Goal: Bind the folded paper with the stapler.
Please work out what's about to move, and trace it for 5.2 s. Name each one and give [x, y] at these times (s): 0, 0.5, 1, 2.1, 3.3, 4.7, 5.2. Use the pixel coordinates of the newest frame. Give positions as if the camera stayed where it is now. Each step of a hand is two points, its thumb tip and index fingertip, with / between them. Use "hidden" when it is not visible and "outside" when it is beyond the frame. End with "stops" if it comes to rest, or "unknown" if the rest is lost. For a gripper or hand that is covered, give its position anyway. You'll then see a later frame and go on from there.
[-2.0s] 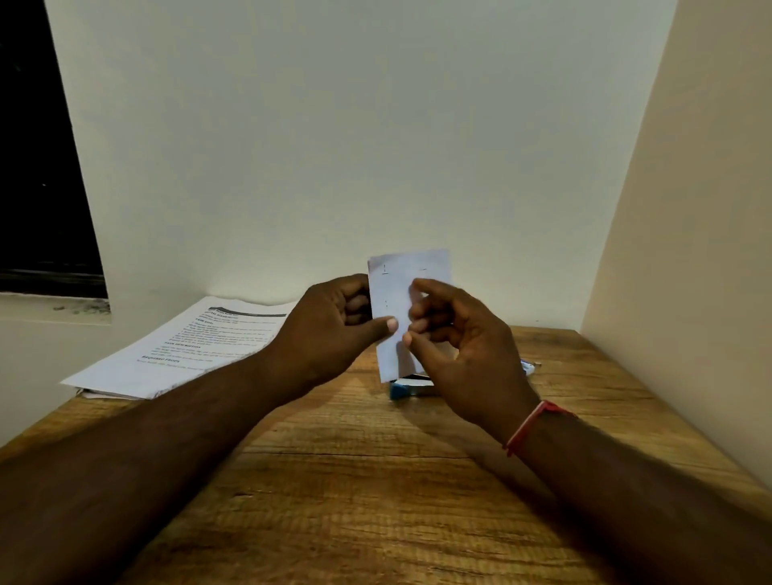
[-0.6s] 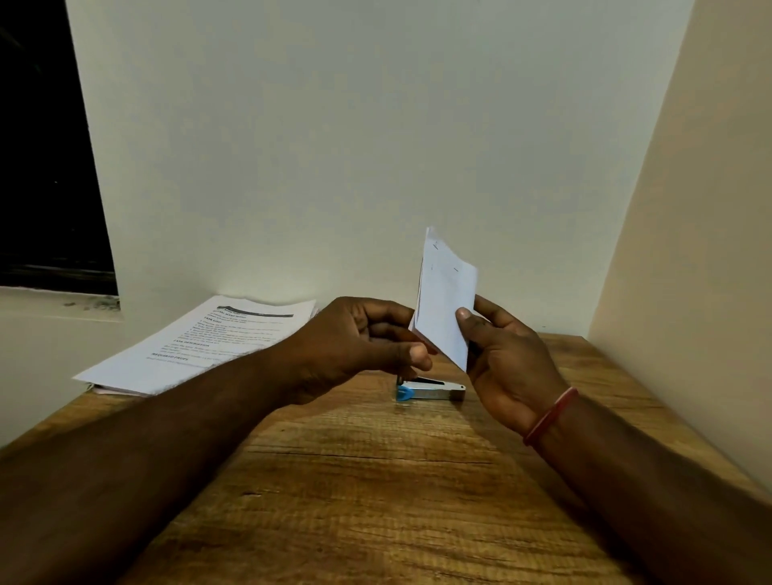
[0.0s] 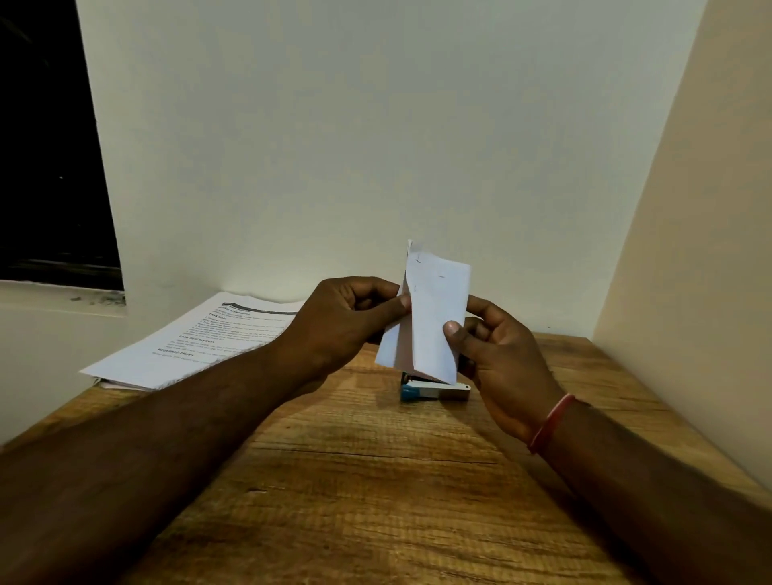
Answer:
folded white paper: [428, 316] [417, 334] [419, 338] [420, 347] [417, 303] [418, 290] [421, 291]
small blue and silver stapler: [434, 390] [434, 390] [434, 390] [434, 390] [434, 390] [434, 355] [435, 354]
left hand: [401, 299]/[407, 303] [416, 313]/[422, 307] [413, 306]/[419, 313] [416, 315]/[420, 317] [392, 323]/[380, 309] [389, 312]/[374, 285] [393, 312]/[379, 286]
right hand: [448, 323]/[455, 298] [432, 308]/[428, 308] [445, 316]/[435, 320] [453, 311]/[444, 322] [484, 290]/[455, 306] [427, 349]/[426, 337] [425, 352]/[424, 342]

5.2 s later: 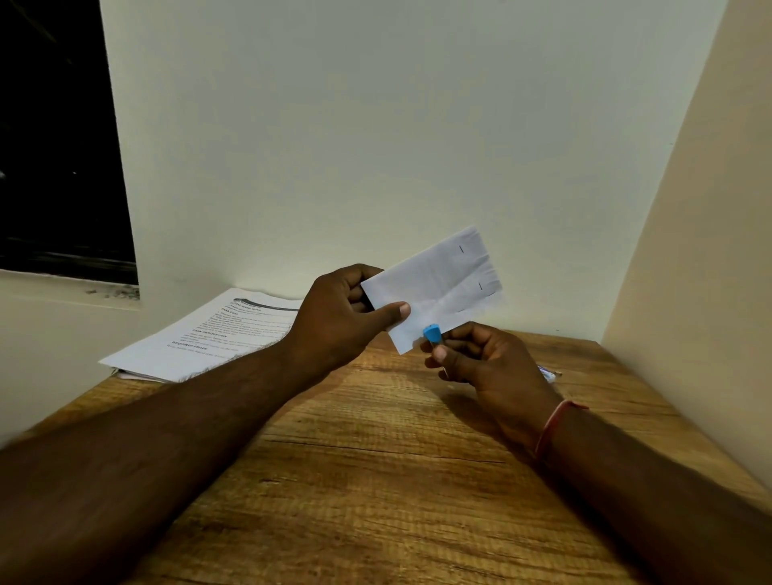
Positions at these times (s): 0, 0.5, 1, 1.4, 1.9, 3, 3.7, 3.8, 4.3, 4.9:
folded white paper: [433, 289] [431, 289] [431, 287] [429, 287] [427, 285] [433, 298] [417, 302] [413, 300] [415, 295] [442, 285]
small blue and silver stapler: [446, 352] [448, 349] [452, 347] [452, 345] [446, 347] [434, 392] stops
left hand: [404, 310]/[391, 284] [407, 312]/[394, 285] [407, 310]/[394, 284] [406, 310]/[391, 284] [399, 306]/[385, 284] [446, 352]/[409, 335] [428, 308]/[414, 323] [422, 303]/[411, 322] [425, 301]/[409, 323] [435, 329]/[426, 328]
right hand: [436, 351]/[434, 341] [440, 346]/[437, 338] [444, 344]/[442, 337] [443, 344]/[443, 339] [439, 344]/[436, 334] [446, 321]/[430, 344] [448, 324]/[431, 305] [435, 335]/[430, 302] [427, 342]/[425, 298] [455, 312]/[441, 309]

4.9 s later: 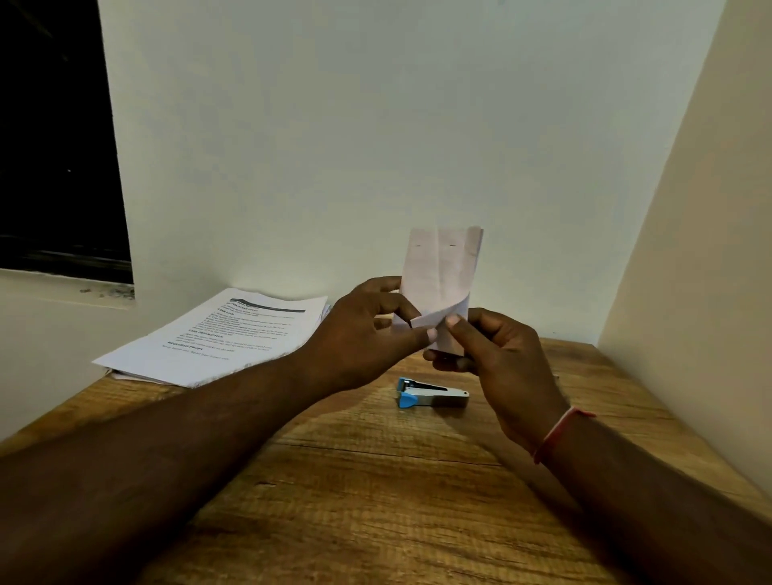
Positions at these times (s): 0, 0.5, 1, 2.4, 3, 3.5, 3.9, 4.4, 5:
folded white paper: [439, 287] [444, 285] [435, 310] [429, 328] [438, 303] [436, 303] [435, 295] [468, 341] [393, 297]
left hand: [433, 331]/[423, 330] [441, 322]/[430, 314] [425, 316]/[428, 313] [432, 308]/[429, 321] [403, 318]/[406, 287] [401, 299]/[407, 294] [415, 318]/[428, 311] [432, 330]/[437, 327] [372, 278]/[362, 279]
right hand: [452, 315]/[438, 311] [438, 318]/[425, 320] [434, 320]/[424, 324] [433, 338]/[431, 341] [456, 325]/[473, 307] [455, 329]/[457, 318] [455, 328]/[452, 308] [437, 324]/[430, 331] [416, 387]/[418, 383]

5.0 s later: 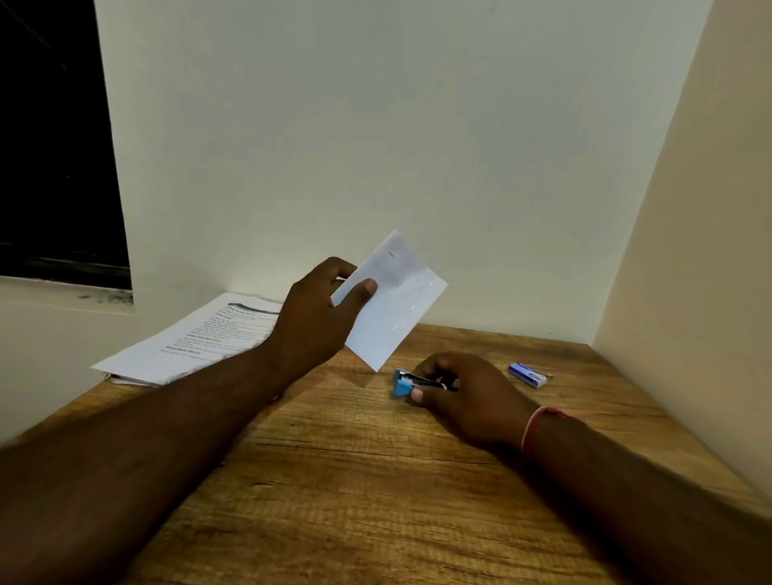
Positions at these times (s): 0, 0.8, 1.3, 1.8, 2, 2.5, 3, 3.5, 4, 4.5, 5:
folded white paper: [388, 299] [398, 296] [406, 301] [413, 303] [415, 304] [416, 302] [412, 298] [397, 292] [392, 298] [431, 294] [417, 324]
small blue and silver stapler: [425, 385] [421, 371] [416, 376] [415, 377] [414, 379] [416, 377] [416, 373] [426, 369] [435, 388] stops
left hand: [366, 280]/[358, 281] [376, 276]/[364, 270] [384, 283]/[372, 275] [392, 287]/[379, 278] [393, 288]/[380, 279] [394, 288]/[379, 278] [390, 286]/[375, 273] [374, 275]/[363, 281] [362, 278]/[367, 287] [440, 357]/[422, 322] [427, 338]/[424, 334]
right hand: [412, 389]/[414, 385] [416, 360]/[406, 355] [413, 370]/[404, 360] [407, 375]/[402, 366] [406, 377]/[400, 366] [407, 375]/[401, 366] [405, 372]/[406, 367] [419, 377]/[417, 371] [407, 357]/[404, 345] [435, 335]/[431, 346] [439, 329]/[428, 331]

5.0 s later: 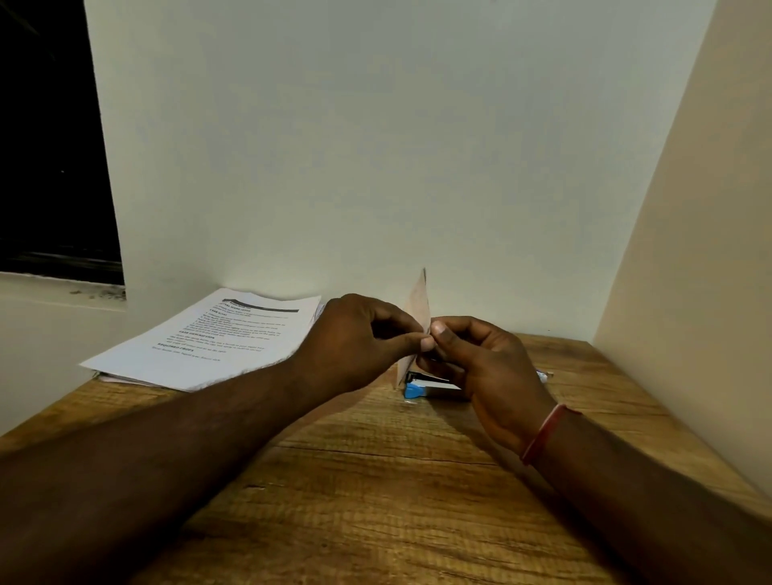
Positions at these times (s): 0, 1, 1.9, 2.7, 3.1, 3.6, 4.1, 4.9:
folded white paper: [416, 323] [416, 309] [427, 313] [421, 316] [405, 295] [434, 294] [434, 291] [405, 315]
left hand: [427, 337]/[423, 333] [421, 325]/[417, 337] [420, 333]/[419, 337] [412, 319]/[412, 331] [394, 301]/[399, 313] [389, 289]/[407, 307] [403, 316]/[400, 317] [377, 272]/[378, 286]
right hand: [438, 328]/[427, 330] [426, 337]/[424, 341] [431, 337]/[432, 350] [434, 333]/[435, 354] [408, 345]/[416, 325] [450, 328]/[452, 321] [448, 326]/[451, 315] [424, 347]/[423, 332]

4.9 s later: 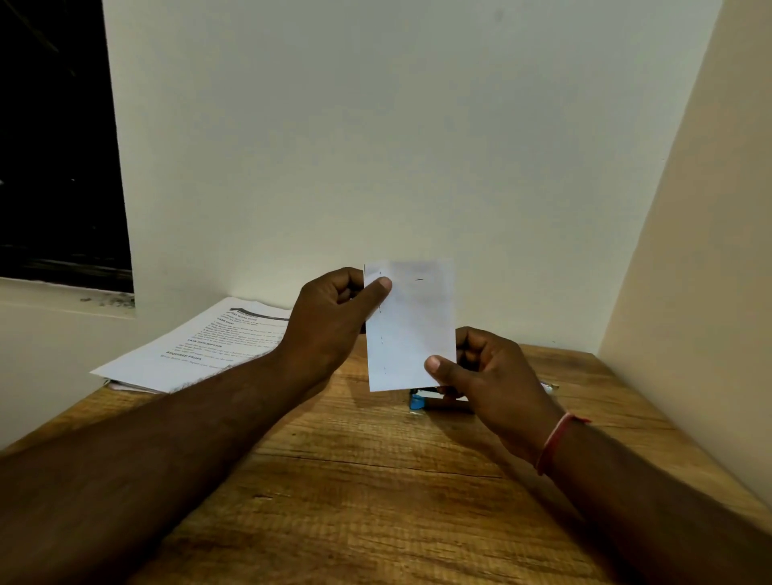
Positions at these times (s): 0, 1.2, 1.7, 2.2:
folded white paper: [410, 326] [430, 304] [307, 351] [288, 364]
small blue and silver stapler: [442, 399] [442, 399] [442, 397] [480, 379]
left hand: [383, 283]/[383, 297] [391, 303]/[391, 301] [284, 336]/[283, 335] [257, 353]/[242, 348]
right hand: [429, 357]/[428, 343] [443, 346]/[439, 354] [432, 403]/[437, 394] [472, 385]/[485, 383]

